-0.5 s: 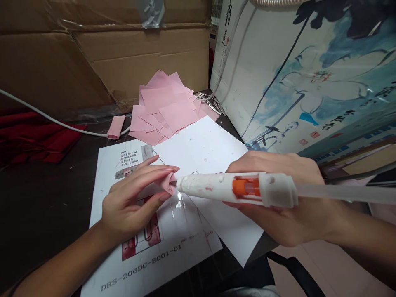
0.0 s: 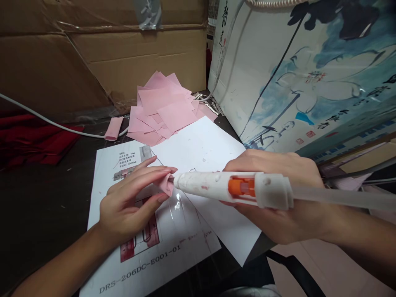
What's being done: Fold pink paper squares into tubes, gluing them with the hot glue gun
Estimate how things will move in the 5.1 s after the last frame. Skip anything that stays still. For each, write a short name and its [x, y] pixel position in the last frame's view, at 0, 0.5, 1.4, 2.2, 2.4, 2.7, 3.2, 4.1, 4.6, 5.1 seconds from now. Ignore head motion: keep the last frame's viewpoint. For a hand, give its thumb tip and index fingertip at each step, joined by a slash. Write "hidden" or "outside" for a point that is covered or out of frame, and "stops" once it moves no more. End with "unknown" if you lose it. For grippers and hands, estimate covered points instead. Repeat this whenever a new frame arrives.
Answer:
white hot glue gun: [234, 187] [228, 187] [237, 164] [211, 140] [208, 140] stops
pink paper tube: [163, 184] [162, 183] [159, 184] [158, 178] [154, 178] [158, 187] [165, 204] [169, 220] [176, 222] [178, 206]
left hand: [166, 192]/[172, 173] [166, 191]/[172, 171] [163, 190]/[168, 170] [157, 186]/[157, 167] [155, 185]/[155, 165] [154, 191]/[161, 165] unknown
right hand: [230, 188]/[235, 195] [235, 195]/[227, 186] [227, 182]/[228, 183] [209, 147]/[209, 148] [213, 162]/[216, 155] [189, 198]/[187, 178] [166, 195]/[173, 193] [167, 198]/[178, 202] [167, 190]/[175, 200] [169, 193]/[175, 191]

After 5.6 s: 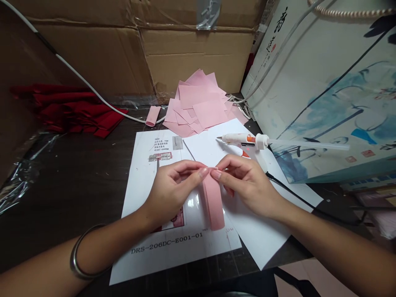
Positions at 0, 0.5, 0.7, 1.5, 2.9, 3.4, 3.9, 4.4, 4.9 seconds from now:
pink paper tube: [213, 200] [215, 197] [211, 193] [209, 202] [208, 181] [209, 174] [211, 168] [209, 165] [209, 166]
left hand: [209, 172]/[209, 173] [212, 175]/[213, 178] [210, 173]/[211, 175] [210, 175]/[209, 183] [213, 177]/[212, 182] [208, 171]/[206, 173] [206, 166]/[205, 167] [203, 159]/[202, 161] [200, 162]/[201, 163]
right hand: [211, 172]/[217, 181] [211, 169]/[216, 178] [209, 171]/[212, 176] [208, 180]/[215, 187] [209, 176]/[215, 178] [217, 166]/[220, 175] [219, 163]/[217, 171] [222, 158]/[223, 173] [220, 161]/[219, 168]

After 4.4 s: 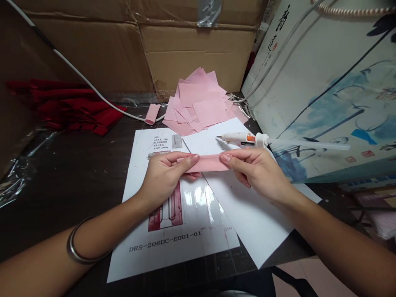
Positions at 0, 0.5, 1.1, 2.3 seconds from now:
pink paper tube: [208, 163] [208, 165] [207, 163] [136, 105]
left hand: [202, 158]/[202, 160] [200, 161]/[200, 162] [196, 158]/[197, 160] [131, 115]/[134, 116]
right hand: [222, 157]/[222, 172] [219, 160]/[218, 167] [221, 163]/[223, 177] [221, 159]/[213, 161]

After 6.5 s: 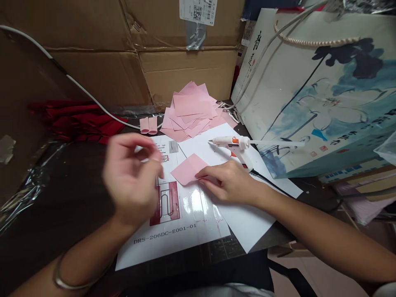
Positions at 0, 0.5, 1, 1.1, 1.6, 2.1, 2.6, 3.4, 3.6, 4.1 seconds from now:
pink paper square: [189, 170] [192, 173] [193, 169] [198, 162] [201, 155] [192, 165] [193, 168] [193, 170] [191, 173] [193, 186]
left hand: [171, 154]/[166, 146] [186, 165]/[183, 160] [177, 164]/[169, 161] [175, 161]/[168, 160] [178, 162]/[174, 159] [183, 170]/[177, 157] [183, 172]/[177, 166] [180, 166]/[181, 158] [185, 174]/[181, 155] [186, 179]/[189, 163]
right hand: [204, 182]/[198, 180] [206, 185]/[200, 185] [210, 167]/[209, 168] [211, 160]/[212, 161] [217, 153]/[218, 153] [217, 170]/[206, 155] [222, 172]/[202, 161] [203, 169]/[203, 169] [204, 174]/[205, 164] [200, 191]/[194, 181]

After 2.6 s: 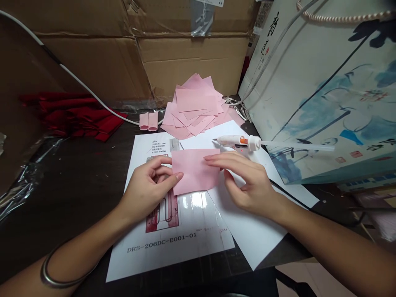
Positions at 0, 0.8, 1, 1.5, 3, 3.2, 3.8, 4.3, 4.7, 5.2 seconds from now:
pink paper square: [195, 171] [195, 172] [192, 175] [194, 189] [201, 186] [203, 184] [200, 180] stops
left hand: [184, 174]/[177, 167] [180, 168]/[182, 158] [186, 177]/[181, 155] [187, 182]/[190, 163] [201, 194]/[200, 185] [199, 196]/[202, 182] [194, 191]/[201, 183] [199, 197]/[200, 182] [199, 198]/[200, 175] [198, 195]/[197, 179]
right hand: [228, 176]/[205, 164] [206, 172]/[206, 171] [207, 177]/[209, 165] [202, 195]/[196, 184] [213, 189]/[200, 176] [213, 187]/[201, 174] [213, 184]/[201, 173] [212, 187]/[201, 173] stops

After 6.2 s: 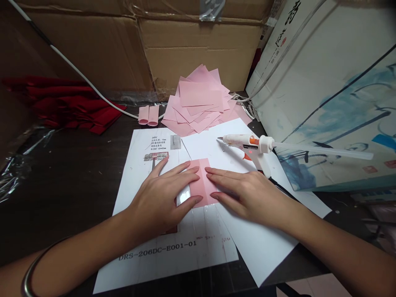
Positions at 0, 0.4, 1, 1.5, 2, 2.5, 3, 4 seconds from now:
left hand: [199, 196]/[199, 177] [198, 198]/[198, 178] [201, 198]/[197, 169] [200, 199]/[196, 168] [201, 199]/[197, 168] [201, 203]/[196, 169] [197, 192]/[197, 169] [197, 206]/[195, 169]
right hand: [217, 193]/[205, 177] [218, 190]/[207, 173] [215, 188]/[202, 181] [214, 183]/[204, 171] [207, 197]/[198, 178] [197, 227]/[192, 188] [198, 242]/[195, 196] [199, 229]/[192, 194]

